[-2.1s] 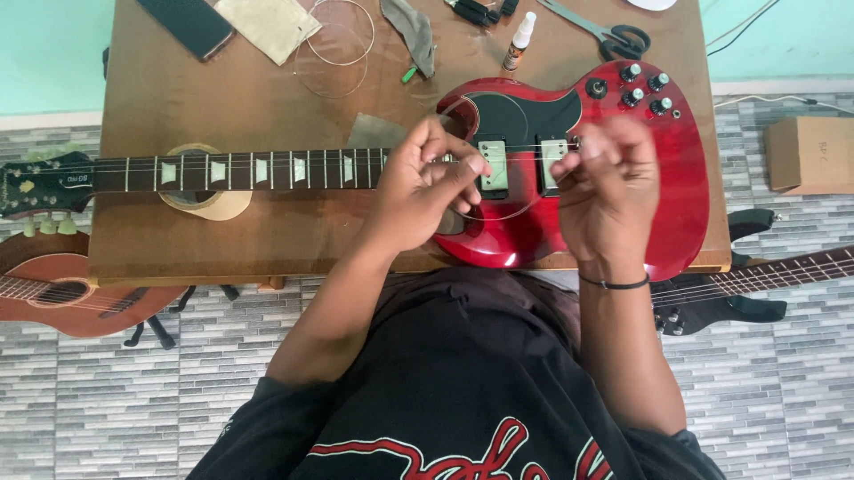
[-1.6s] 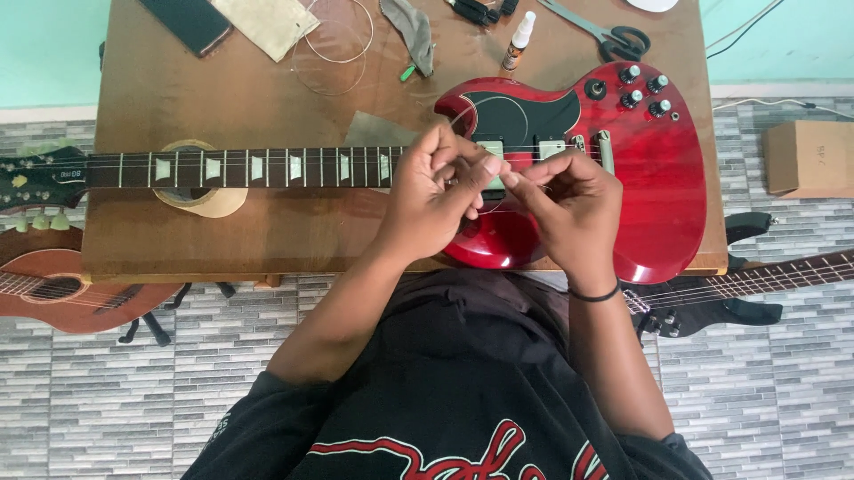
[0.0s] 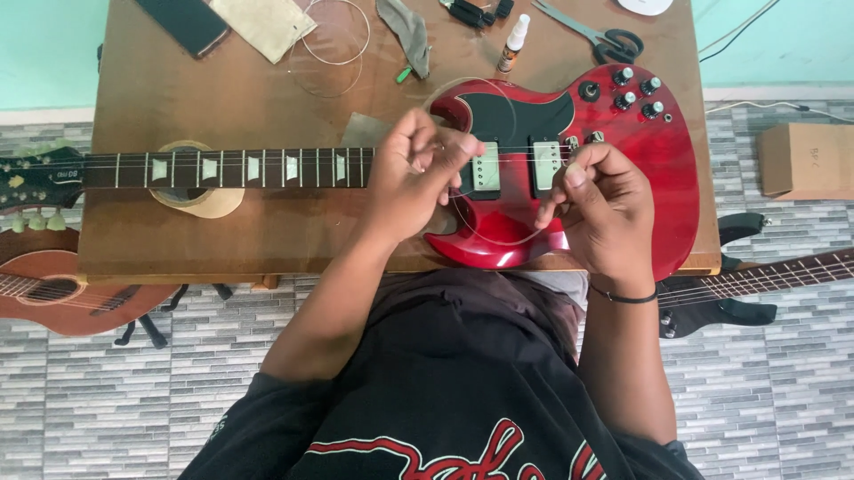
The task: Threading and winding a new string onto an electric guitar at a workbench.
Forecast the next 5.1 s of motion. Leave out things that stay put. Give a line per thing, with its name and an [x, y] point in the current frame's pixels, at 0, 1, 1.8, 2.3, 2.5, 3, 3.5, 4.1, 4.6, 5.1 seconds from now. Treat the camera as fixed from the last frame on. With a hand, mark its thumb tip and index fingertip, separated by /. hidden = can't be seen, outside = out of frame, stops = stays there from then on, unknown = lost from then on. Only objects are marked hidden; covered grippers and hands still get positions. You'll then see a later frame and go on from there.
thin metal guitar string: [504, 243] [710, 241] [664, 209] [652, 209] [685, 212] [656, 209] [665, 187] [673, 191] [719, 212] [713, 244]
left hand: [471, 141]/[429, 152] [661, 285]/[681, 263] [669, 210]/[665, 207] [650, 209]/[646, 203] [666, 202]/[656, 198] [653, 208]/[655, 207] [671, 178]/[665, 186] [678, 192]/[665, 198] [668, 187]/[656, 197] [668, 188]/[654, 198]
right hand: [574, 170]/[573, 171] [750, 202]/[747, 216] [668, 207]/[663, 216] [652, 209]/[652, 216] [657, 204]/[657, 215] [654, 208]/[660, 215] [664, 187]/[664, 193] [674, 192]/[675, 192] [672, 211]/[696, 179] [676, 196]/[683, 197]

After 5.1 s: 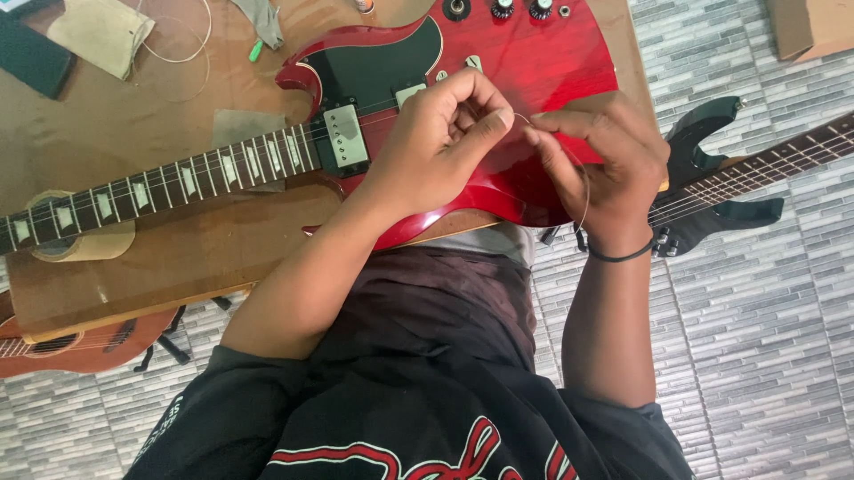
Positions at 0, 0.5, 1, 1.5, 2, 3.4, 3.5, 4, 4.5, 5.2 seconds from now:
thin metal guitar string: [582, 171] [535, 187] [510, 139] [523, 54] [547, 41] [533, 57] [532, 59] [535, 63] [531, 66] [492, 83]
left hand: [510, 115]/[501, 130] [510, 134]/[505, 150] [495, 139]/[491, 145] [432, 74]/[456, 107] [476, 96]/[478, 94] [486, 118]/[483, 102] [487, 117]/[483, 102] [483, 119]/[479, 104] [483, 118]/[481, 102] [474, 110]/[473, 97]
right hand: [528, 121]/[538, 119] [528, 139]/[539, 144] [505, 140]/[527, 143] [514, 90]/[528, 104] [514, 84]/[532, 105] [516, 80]/[535, 100] [516, 77]/[534, 97] [518, 79]/[533, 92] [512, 86]/[531, 102] [493, 72]/[501, 100]

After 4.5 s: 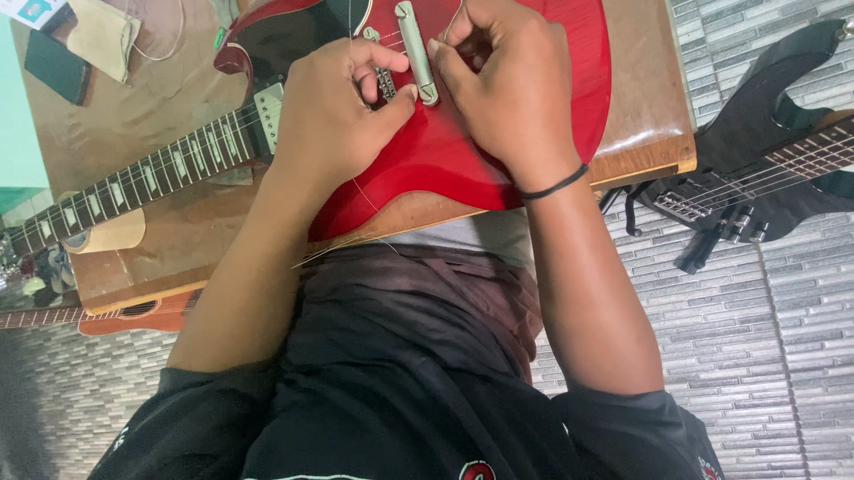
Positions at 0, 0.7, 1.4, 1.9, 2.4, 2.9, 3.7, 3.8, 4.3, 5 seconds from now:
thin metal guitar string: [456, 13] [419, 42] [420, 37] [417, 209] [344, 148] [296, 95] [392, 31] [415, 51] [431, 62] [506, 51]
left hand: [412, 90]/[408, 69] [405, 80]/[404, 63] [403, 72]/[389, 81] [363, 63]/[335, 57] [194, 39]/[238, 16] [200, 66]/[239, 99] [276, 61]/[309, 47] [273, 58]/[309, 51] [318, 50]/[331, 44] [389, 62]/[389, 68]
right hand: [441, 44]/[461, 63] [417, 29]/[432, 64] [420, 18]/[437, 46] [388, 68]/[387, 35] [327, 70]/[332, 66] outside outside [450, 5]/outside [457, 58]/[486, 57] [491, 145]/outside

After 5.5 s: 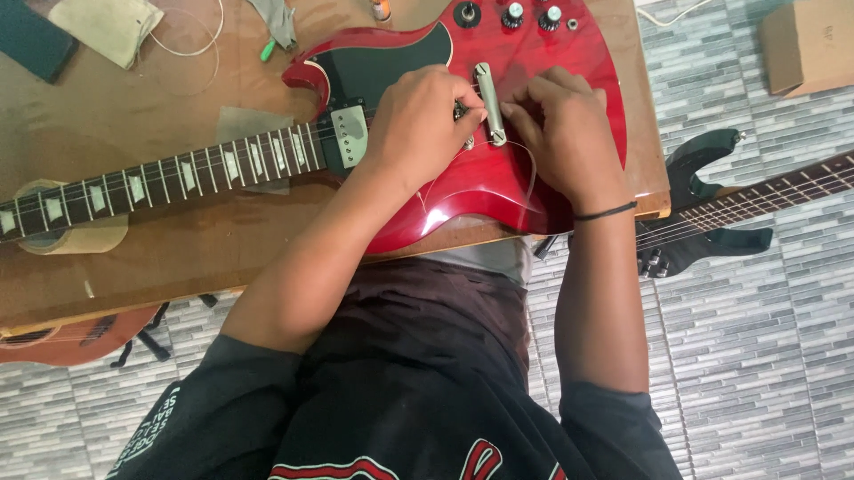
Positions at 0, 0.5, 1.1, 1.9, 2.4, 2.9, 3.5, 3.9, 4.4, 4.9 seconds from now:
thin metal guitar string: [528, 153] [508, 145] [525, 111] [523, 143] [519, 143] [525, 143] [518, 143] stops
left hand: [482, 112]/[479, 118] [483, 118]/[477, 130] [488, 122]/[482, 122] [488, 127]/[488, 112] [492, 132]/[497, 111] stops
right hand: [506, 107]/[517, 117] [525, 104]/[531, 115] [536, 113]/[535, 116] [540, 101]/[540, 109] [529, 110]/[532, 123] [540, 109]/[536, 123] [529, 108]/[538, 126] [527, 110]/[532, 126] [535, 109]/[529, 123] [525, 117]/[533, 135]

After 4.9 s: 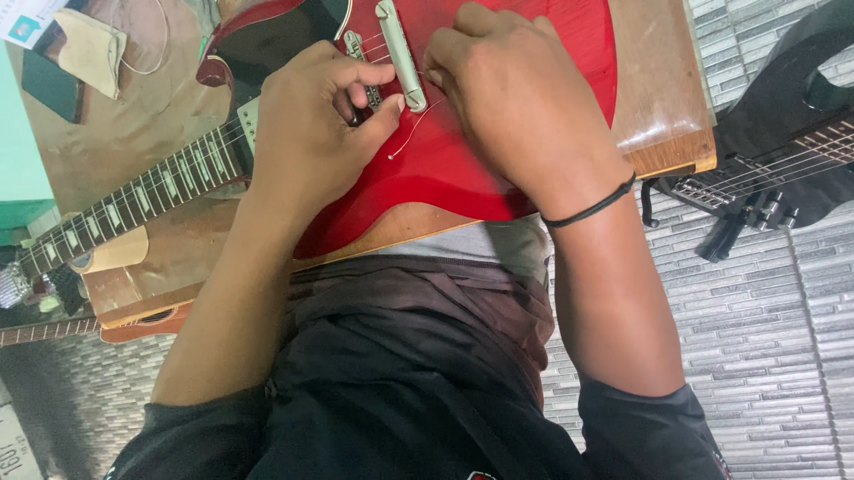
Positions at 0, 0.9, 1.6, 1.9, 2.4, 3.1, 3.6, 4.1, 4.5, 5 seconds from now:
thin metal guitar string: [432, 107] [438, 112] [429, 106] [435, 106] [440, 93] [437, 99] [426, 107] [425, 104] [430, 96] [423, 61]
left hand: [395, 101]/[396, 77] [399, 98]/[396, 75] [396, 97]/[396, 76] [396, 92]/[397, 73] [404, 88]/[400, 72] [407, 91]/[402, 66] [409, 93]/[400, 65] [404, 82]/[401, 76] [407, 89]/[380, 58] [390, 84]/[375, 94]
right hand: [440, 68]/[458, 89] [438, 61]/[446, 73] [433, 52]/[438, 72] [444, 75]/[475, 93] [466, 43]/[472, 67] [456, 53]/[465, 75] [444, 50]/[445, 67] [438, 50]/[408, 23] [432, 49]/[402, 24] [457, 64]/[435, 34]

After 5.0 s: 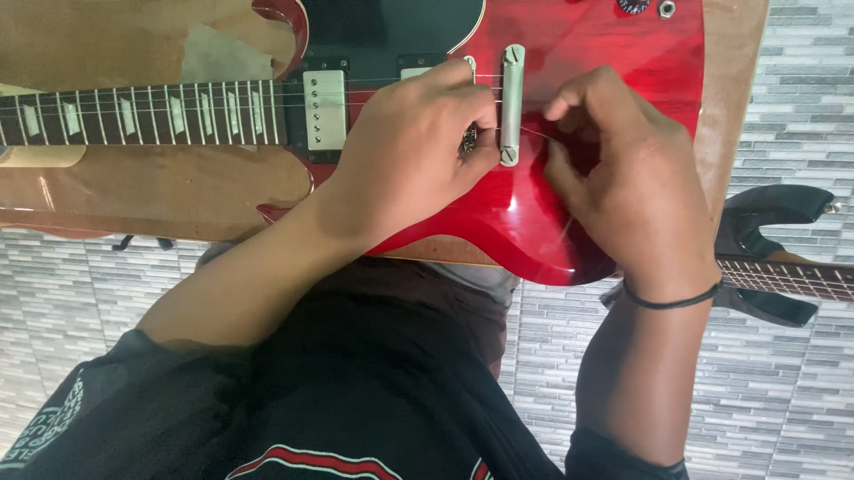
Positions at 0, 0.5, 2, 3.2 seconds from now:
thin metal guitar string: [536, 133] [426, 117] outside outside
left hand: [490, 133]/[478, 141] [381, 106]/[370, 119] outside outside
right hand: [562, 148]/[565, 122] [450, 134]/[456, 130] outside outside

